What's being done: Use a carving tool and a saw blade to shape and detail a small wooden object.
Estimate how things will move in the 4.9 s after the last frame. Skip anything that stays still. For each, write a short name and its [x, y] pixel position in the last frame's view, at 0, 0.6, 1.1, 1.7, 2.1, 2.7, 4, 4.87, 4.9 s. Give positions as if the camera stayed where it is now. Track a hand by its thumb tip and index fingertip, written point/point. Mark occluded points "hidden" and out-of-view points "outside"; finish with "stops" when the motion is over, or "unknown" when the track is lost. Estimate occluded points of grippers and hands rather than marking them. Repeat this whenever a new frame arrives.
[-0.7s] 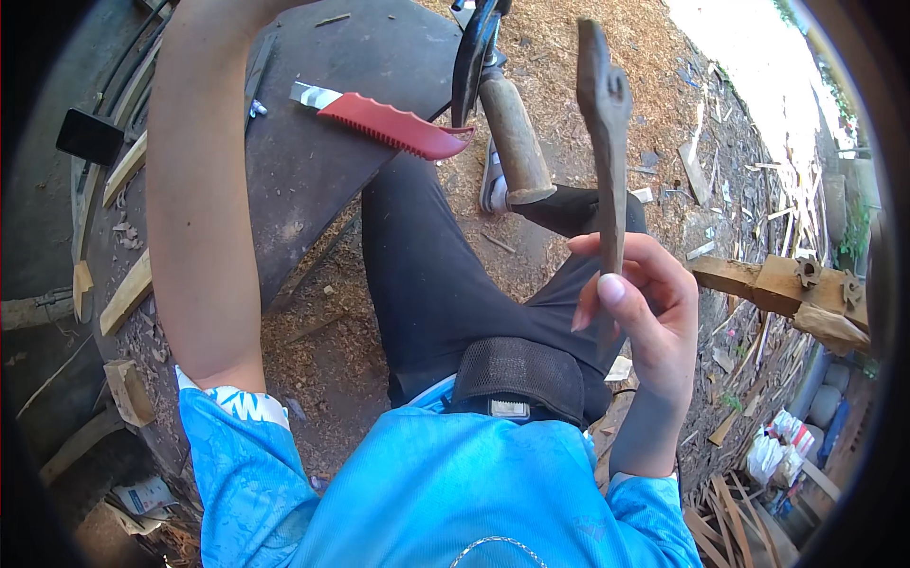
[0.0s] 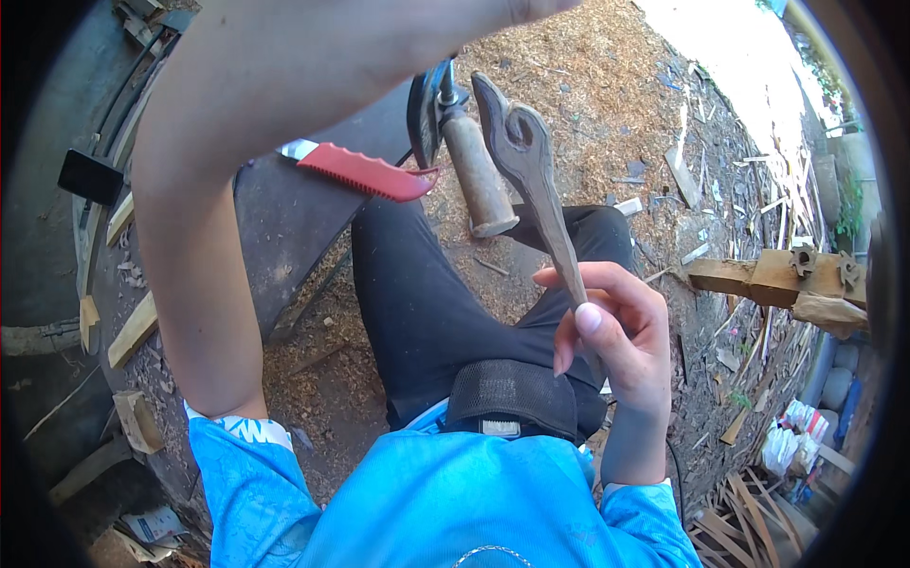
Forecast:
carved wooden piece with spiral head: [539, 185] [582, 186] [583, 196] [541, 101] [485, 68] [447, 36] [544, 101] [649, 218] [649, 221]
left hand: [606, 23]/[593, 5] [574, 13]/[541, 39] [564, 53]/[556, 42] outside [394, 27]/[388, 24] [389, 33]/[386, 19] [406, 24]/[401, 22] [554, 70]/[557, 67] [559, 82]/[562, 82]
right hand: [579, 311]/[548, 278] [595, 336]/[566, 284] [605, 328]/[568, 280] [569, 152]/[564, 138] [514, 78]/[510, 75] [476, 37]/[469, 35] [568, 104]/[546, 83] [700, 206]/[575, 197] [701, 207]/[574, 200]

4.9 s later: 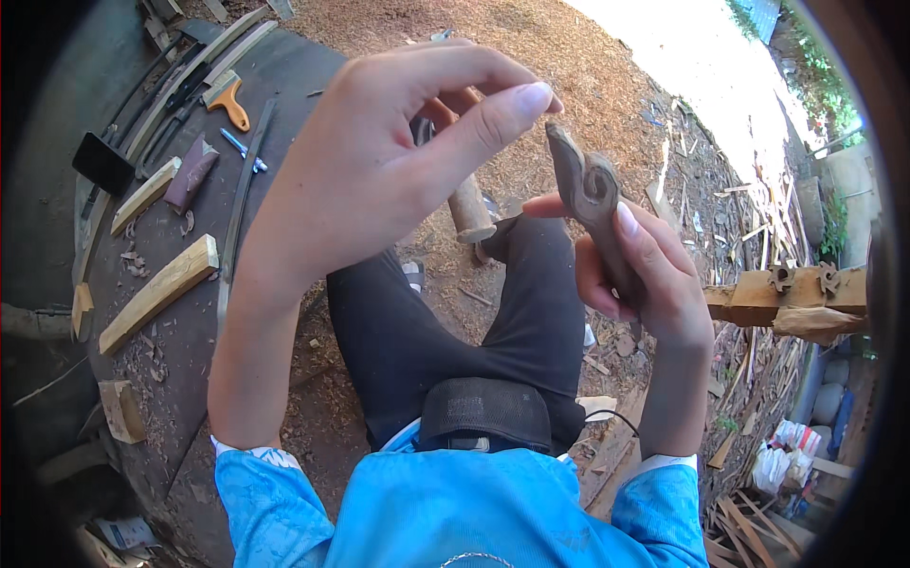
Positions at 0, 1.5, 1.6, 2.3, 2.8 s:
carved wooden piece with spiral head: [599, 213] [522, 67] [524, 67] [601, 180] [563, 172]
left hand: [521, 107]/[527, 109] [451, 166]/[427, 145] [451, 167]/[427, 147] [427, 179]/[414, 152] [422, 170]/[403, 145]
right hand: [637, 194]/[540, 203] [476, 76]/[454, 68] [476, 77]/[453, 70] [571, 191]/[558, 148] [538, 195]/[538, 142]

